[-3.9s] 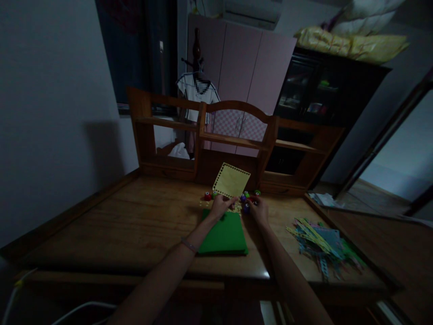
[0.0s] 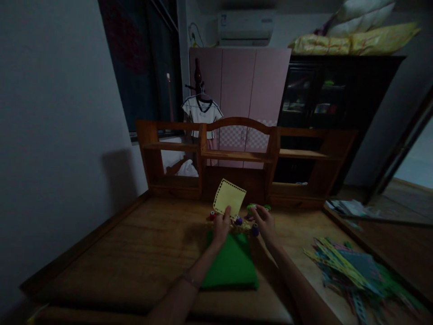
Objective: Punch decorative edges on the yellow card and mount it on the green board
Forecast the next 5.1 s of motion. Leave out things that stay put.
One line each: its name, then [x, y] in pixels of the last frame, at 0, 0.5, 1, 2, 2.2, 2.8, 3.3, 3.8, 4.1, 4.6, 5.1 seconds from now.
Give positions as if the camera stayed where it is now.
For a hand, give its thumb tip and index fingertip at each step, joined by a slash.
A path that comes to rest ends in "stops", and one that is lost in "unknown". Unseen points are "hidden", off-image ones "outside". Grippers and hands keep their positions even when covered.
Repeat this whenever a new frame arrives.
yellow card with punched edges: [229, 198] [228, 200] [227, 201] [234, 202] [236, 203] [238, 204] [238, 204] [238, 205] [239, 206] [234, 204] [237, 206]
green craft punch: [252, 209] [249, 212] [246, 214] [244, 220] [243, 220] [244, 224] [245, 224] [244, 224] [244, 225] [244, 220] [246, 222]
right hand: [253, 210]/[252, 207] [250, 214]/[249, 211] [247, 218]/[246, 214] [246, 221]/[242, 218] [246, 219]/[244, 222] [245, 220]/[242, 222] [246, 219]/[242, 220] [246, 219]/[241, 218] [247, 218]/[242, 219] stops

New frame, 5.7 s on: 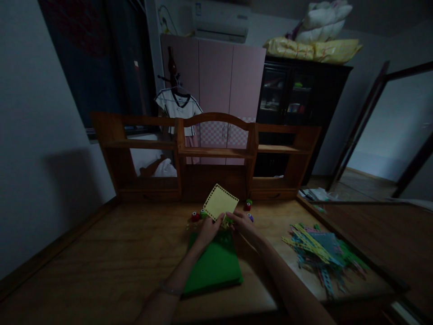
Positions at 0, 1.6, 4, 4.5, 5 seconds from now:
green craft punch: [228, 221] [227, 223] [236, 214] [236, 213] hidden
right hand: [228, 214]/[224, 216] [228, 216]/[225, 216] [236, 206]/[232, 209] [236, 206]/[231, 208] [235, 210]/[240, 215]

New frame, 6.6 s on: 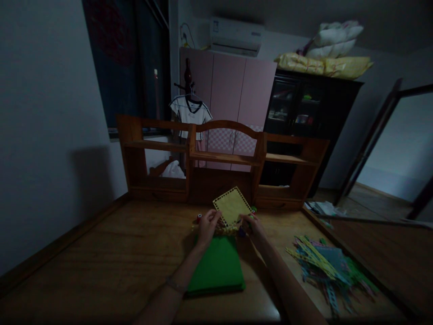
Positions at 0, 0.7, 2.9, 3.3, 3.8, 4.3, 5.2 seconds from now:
yellow card with punched edges: [232, 207] [232, 209] [206, 203] [205, 202] [208, 204] stops
left hand: [221, 213]/[220, 215] [228, 217]/[227, 219] [210, 211]/[214, 219] [211, 211]/[215, 219] stops
right hand: [242, 216]/[247, 221] [243, 216]/[246, 220] [244, 217]/[247, 212] [242, 219]/[245, 214] [241, 220]/[243, 217] unknown

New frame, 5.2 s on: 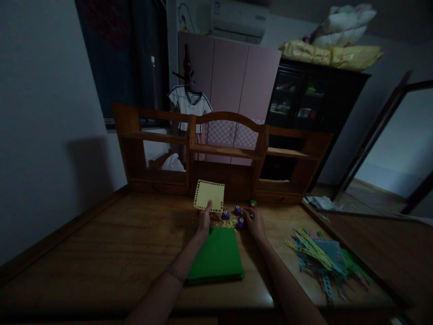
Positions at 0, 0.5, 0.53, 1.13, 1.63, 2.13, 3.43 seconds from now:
purple craft punch: [240, 223] [240, 223] [240, 223] [240, 223] hidden hidden [243, 208]
left hand: [213, 201]/[220, 204] [214, 201]/[221, 206] [214, 201]/[221, 206] [218, 203]/[220, 207] [223, 207]/[223, 213] [223, 208]/[224, 213] [222, 205]/[220, 205]
right hand: [245, 211]/[244, 209] [246, 210]/[244, 209] [246, 210]/[244, 209] [246, 208]/[244, 210] [239, 213]/[245, 218] [238, 218]/[243, 220] [241, 207]/[242, 203]

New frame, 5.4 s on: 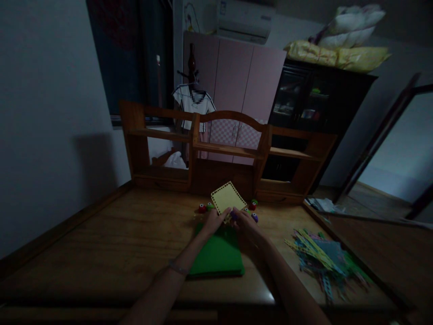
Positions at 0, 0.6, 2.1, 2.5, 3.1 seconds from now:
purple craft punch: [234, 216] [234, 215] [236, 213] [240, 210] [241, 209]
right hand: [234, 208]/[232, 216] [234, 209]/[233, 215] [238, 206]/[234, 214] [245, 203]/[236, 213] [246, 203]/[236, 213]

